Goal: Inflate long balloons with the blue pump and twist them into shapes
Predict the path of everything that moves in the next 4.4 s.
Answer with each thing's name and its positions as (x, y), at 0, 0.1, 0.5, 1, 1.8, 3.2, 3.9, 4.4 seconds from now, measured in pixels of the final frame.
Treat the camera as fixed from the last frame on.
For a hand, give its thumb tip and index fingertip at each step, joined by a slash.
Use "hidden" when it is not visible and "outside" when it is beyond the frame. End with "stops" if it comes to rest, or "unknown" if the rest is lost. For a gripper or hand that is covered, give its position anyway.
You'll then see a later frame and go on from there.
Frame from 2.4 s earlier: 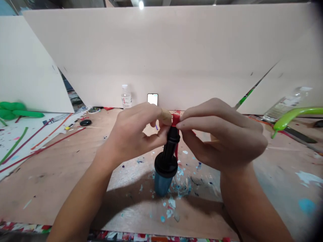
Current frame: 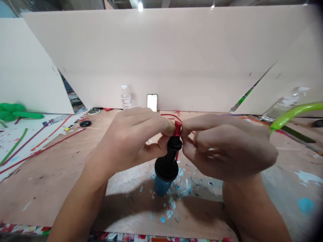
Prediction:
blue hand pump with black nozzle: (166, 171) (166, 171) (166, 171) (166, 170) (167, 170) (151, 152) (145, 187) (148, 185)
long red balloon: (178, 129) (177, 129) (180, 131) (172, 119) (187, 104) (138, 103) (143, 124) (150, 121)
left hand: (163, 133)/(170, 138) (163, 135)/(169, 139) (165, 136)/(173, 140) (179, 126)/(169, 126) (179, 131)/(178, 128) (136, 99)/(140, 108) (135, 115)/(131, 118) (140, 113)/(137, 118)
right hand: (188, 137)/(200, 154) (189, 138)/(199, 155) (191, 138)/(202, 158) (183, 131)/(176, 114) (191, 130)/(192, 127) (146, 130)/(145, 118) (136, 183)/(136, 185) (138, 187)/(138, 189)

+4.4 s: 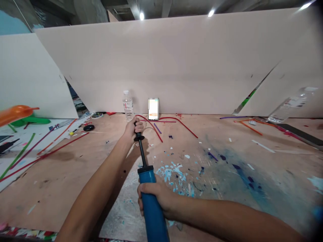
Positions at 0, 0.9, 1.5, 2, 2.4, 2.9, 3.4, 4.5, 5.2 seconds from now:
blue hand pump with black nozzle: (149, 190) (149, 196) (148, 192) (154, 179) (152, 178) (143, 198) (153, 180) (159, 182) (143, 195)
long red balloon: (152, 125) (153, 124) (148, 111) (150, 110) (157, 105) (145, 105) (148, 106) (134, 66) (113, 48)
left hand: (141, 118)/(139, 123) (152, 133)/(152, 138) (150, 120)/(146, 123) (154, 121)/(152, 125) (158, 121)/(157, 127) (144, 120)/(143, 123) (154, 122)/(154, 128) (140, 108)/(144, 115) (121, 99)/(124, 106)
right hand: (140, 193)/(139, 195) (141, 190)/(139, 194) (140, 190)/(137, 196) (145, 160)/(143, 168) (146, 164)/(145, 170) (131, 207)/(132, 219) (144, 164)/(144, 169) (145, 172)/(144, 173) unknown

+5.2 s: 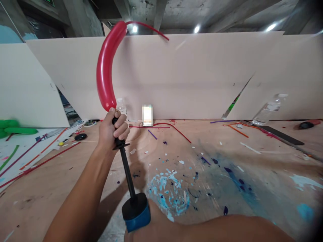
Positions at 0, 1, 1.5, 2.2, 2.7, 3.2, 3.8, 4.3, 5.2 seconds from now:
blue hand pump with black nozzle: (135, 207) (133, 213) (156, 190) (141, 197) (148, 190) (145, 194) (156, 182) (186, 135) (199, 158)
long red balloon: (104, 62) (104, 57) (123, 62) (121, 58) (135, 59) (132, 56) (122, 53) (81, 41) (213, 117)
left hand: (113, 108)/(116, 115) (114, 107)/(115, 114) (141, 116)/(147, 126) (132, 119)/(132, 125) (145, 122)/(144, 129) (140, 125)/(140, 131) (140, 124)/(142, 130) (110, 116)/(108, 126) (156, 155)/(152, 154)

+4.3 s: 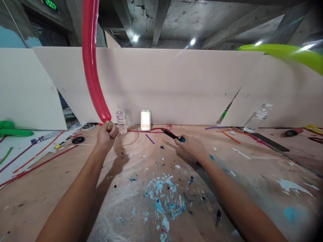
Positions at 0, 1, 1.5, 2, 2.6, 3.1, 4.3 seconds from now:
blue hand pump with black nozzle: (182, 140) (193, 161) stops
long red balloon: (89, 54) (207, 124) (182, 140) (172, 135) (177, 147) (178, 150) (187, 136)
left hand: (111, 121)/(109, 130) (153, 159)/(149, 159) (138, 157)/(130, 162) (123, 135)/(117, 141) (127, 143)/(124, 150) (129, 146)/(124, 154) (149, 147)/(145, 155)
right hand: (176, 140)/(181, 141) (181, 128)/(179, 129) (215, 132)/(207, 132) (224, 128)/(212, 130) (224, 132)/(218, 133) (220, 131)/(218, 132) (202, 126)/(198, 127)

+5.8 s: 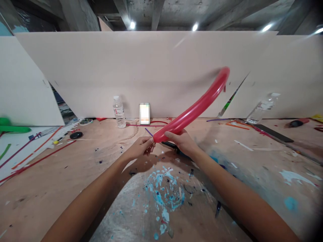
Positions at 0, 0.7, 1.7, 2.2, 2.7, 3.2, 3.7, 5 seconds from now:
long red balloon: (197, 110) (234, 100) (236, 101) (187, 122) (211, 108) (186, 119) (194, 114) (231, 102)
left hand: (155, 138)/(154, 148) (157, 140)/(155, 150) (159, 143)/(158, 153) (156, 138)/(155, 149) (160, 142)/(159, 152) (154, 139)/(152, 149) (157, 141)/(155, 152) (159, 143)/(156, 153)
right hand: (166, 133)/(165, 130) (166, 133)/(168, 130) (165, 134)/(169, 135) (161, 137)/(160, 136) (159, 140)/(162, 143) (176, 123)/(172, 125) (177, 124)/(176, 123) (176, 126)/(179, 124)

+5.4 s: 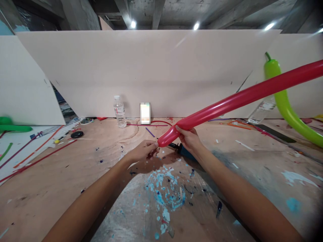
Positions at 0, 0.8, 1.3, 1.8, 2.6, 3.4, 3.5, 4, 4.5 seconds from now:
long red balloon: (236, 100) (237, 100) (186, 117) (218, 109) (237, 105) (209, 103) (187, 116) (209, 111) (191, 115)
right hand: (176, 126)/(180, 124) (176, 126)/(180, 125) (168, 132)/(165, 130) (166, 135)/(167, 133) (166, 136)/(168, 133) (166, 135)/(167, 133) (166, 136)/(165, 132) (160, 142)/(161, 140) (168, 132)/(165, 130)

